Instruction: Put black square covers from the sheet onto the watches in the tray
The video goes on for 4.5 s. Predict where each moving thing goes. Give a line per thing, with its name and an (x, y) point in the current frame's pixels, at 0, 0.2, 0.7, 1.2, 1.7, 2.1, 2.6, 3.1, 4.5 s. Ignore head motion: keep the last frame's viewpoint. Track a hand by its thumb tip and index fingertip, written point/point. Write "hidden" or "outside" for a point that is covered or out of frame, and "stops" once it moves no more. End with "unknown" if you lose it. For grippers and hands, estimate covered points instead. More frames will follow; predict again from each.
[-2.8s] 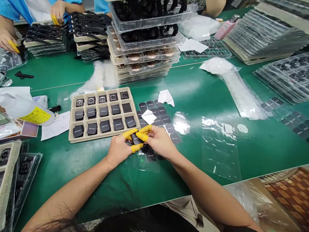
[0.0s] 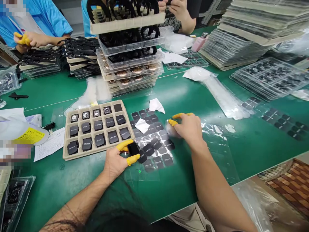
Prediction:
black square smartwatch body: (133, 149) (133, 149) (132, 147) (131, 148) (136, 154) (138, 155) (135, 150) (136, 151) (133, 146)
small white wiping cloth: (142, 126) (142, 125) (132, 143) (129, 147) (152, 124) stops
clear sheet of black square covers: (149, 150) (150, 152) (140, 165) (141, 162) (149, 164) (148, 164) (140, 180) stops
left hand: (138, 156)/(133, 142) (137, 156)/(132, 141) (137, 157)/(133, 142) (136, 155)/(131, 141) (139, 159)/(138, 148) (141, 161)/(138, 149) (141, 160)/(136, 144) (138, 159)/(135, 143) (132, 150)/(134, 142)
right hand: (171, 117)/(173, 116) (145, 125)/(143, 120) (134, 147)/(132, 149) (134, 142)/(133, 143) (141, 146)/(133, 145) (140, 137)/(140, 138) (143, 134)/(145, 135) (135, 149)/(138, 146) (133, 150)/(130, 142)

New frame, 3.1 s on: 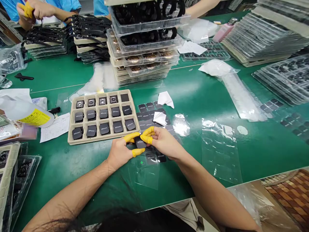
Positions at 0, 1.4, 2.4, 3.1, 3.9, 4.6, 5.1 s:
black square smartwatch body: (140, 142) (137, 137) (116, 104) (124, 98) stops
black square smartwatch body: (113, 99) (113, 99) hidden (135, 138) (135, 139) stops
small white wiping cloth: (160, 118) (160, 118) (160, 118) (160, 118) (160, 118) (136, 139) (141, 143)
left hand: (142, 150)/(140, 134) (137, 141)/(138, 133) (138, 141)/(134, 129) (142, 147)/(135, 130) (142, 146)/(137, 130) (141, 148)/(140, 135) (141, 148)/(138, 133)
right hand: (140, 140)/(143, 137) (137, 140)/(135, 133) (119, 107)/(119, 103) (140, 137)/(139, 139) (177, 114)/(179, 110) (140, 137)/(136, 137) (137, 141)/(137, 141)

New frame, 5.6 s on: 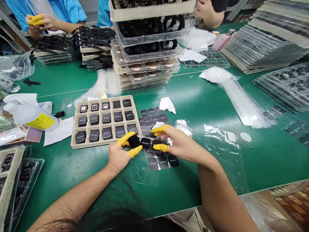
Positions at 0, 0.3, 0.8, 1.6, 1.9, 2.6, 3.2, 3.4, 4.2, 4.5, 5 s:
black square smartwatch body: (134, 141) (132, 140) (132, 141) (138, 147) stops
left hand: (140, 148)/(133, 133) (139, 146)/(131, 131) (139, 147)/(131, 131) (143, 153)/(140, 138) stops
right hand: (156, 146)/(152, 133) (155, 143)/(153, 128) (153, 131)/(152, 129) (140, 145)/(142, 141) (139, 144)/(142, 141) (139, 144)/(142, 142) (139, 144)/(142, 141) (139, 144)/(141, 141) (140, 144)/(141, 139) (140, 145)/(144, 142) (138, 145)/(143, 142)

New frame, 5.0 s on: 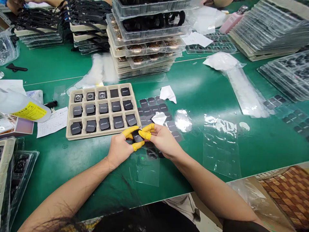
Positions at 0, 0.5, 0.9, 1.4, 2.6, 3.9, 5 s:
black square smartwatch body: (138, 136) (137, 136) (137, 136) (138, 136) hidden (113, 93) (113, 93)
black square smartwatch body: (102, 95) (102, 95) (102, 95) (102, 95) (102, 95) (135, 135) (132, 137)
small white wiping cloth: (159, 118) (159, 118) (159, 118) (159, 118) hidden (162, 118) (134, 127)
left hand: (141, 143)/(139, 127) (141, 143)/(139, 127) (142, 142)/(138, 127) (142, 143)/(139, 127) (133, 133)/(135, 128) (142, 141)/(136, 127) (141, 143)/(139, 131)
right hand: (137, 135)/(142, 132) (137, 135)/(142, 132) (137, 134)/(142, 132) (137, 134)/(142, 132) (106, 92)/(106, 91) (165, 114)/(163, 113) (140, 129)/(139, 130)

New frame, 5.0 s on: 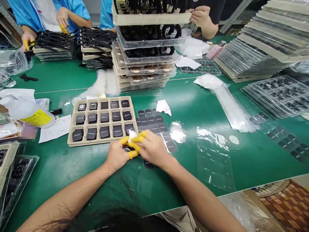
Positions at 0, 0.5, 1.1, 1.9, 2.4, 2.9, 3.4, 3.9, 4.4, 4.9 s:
black square smartwatch body: (130, 146) (136, 145) (130, 138) (137, 146) (137, 145) (137, 145) (137, 145) (135, 143) (104, 106) (104, 105)
small white wiping cloth: (133, 136) (157, 124) stops
left hand: (139, 151)/(137, 139) (139, 151)/(136, 138) (138, 147)/(131, 131) (138, 152)/(137, 137) (137, 152)/(138, 137) (137, 152)/(138, 137) (139, 152)/(138, 137) (129, 139)/(133, 135) (129, 140)/(132, 134) (130, 148)/(132, 140)
right hand: (138, 138)/(137, 138) (144, 143)/(141, 136) (145, 136)/(146, 135) (136, 145)/(140, 141) (136, 143)/(139, 140) (136, 142)/(139, 140) (136, 144)/(138, 134) (134, 142)/(135, 136) (104, 103)/(104, 102) (92, 105)/(95, 101)

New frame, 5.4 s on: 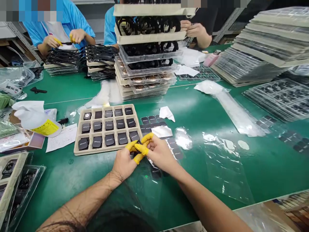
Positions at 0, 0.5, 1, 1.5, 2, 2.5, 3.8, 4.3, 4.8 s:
black square smartwatch body: (138, 147) (137, 149) (139, 148) (138, 148) (138, 148) (138, 151) (139, 150) (142, 154) (143, 155)
small white wiping cloth: (162, 131) (162, 131) (162, 131) (162, 131) (162, 131) (147, 153) (161, 124) stops
left hand: (141, 155)/(141, 145) (141, 156)/(142, 146) (145, 157)/(140, 142) (146, 157)/(138, 142) (144, 155)/(138, 141) (144, 159)/(141, 145) (146, 158)/(138, 141) (146, 161)/(141, 145) (148, 161)/(143, 147)
right hand: (138, 147)/(142, 144) (141, 148)/(136, 146) (140, 148)/(138, 149) (137, 147)/(136, 147) (172, 126)/(173, 119) (147, 155)/(144, 159) (157, 147)/(146, 144) (151, 149)/(143, 144) (158, 133)/(158, 132)

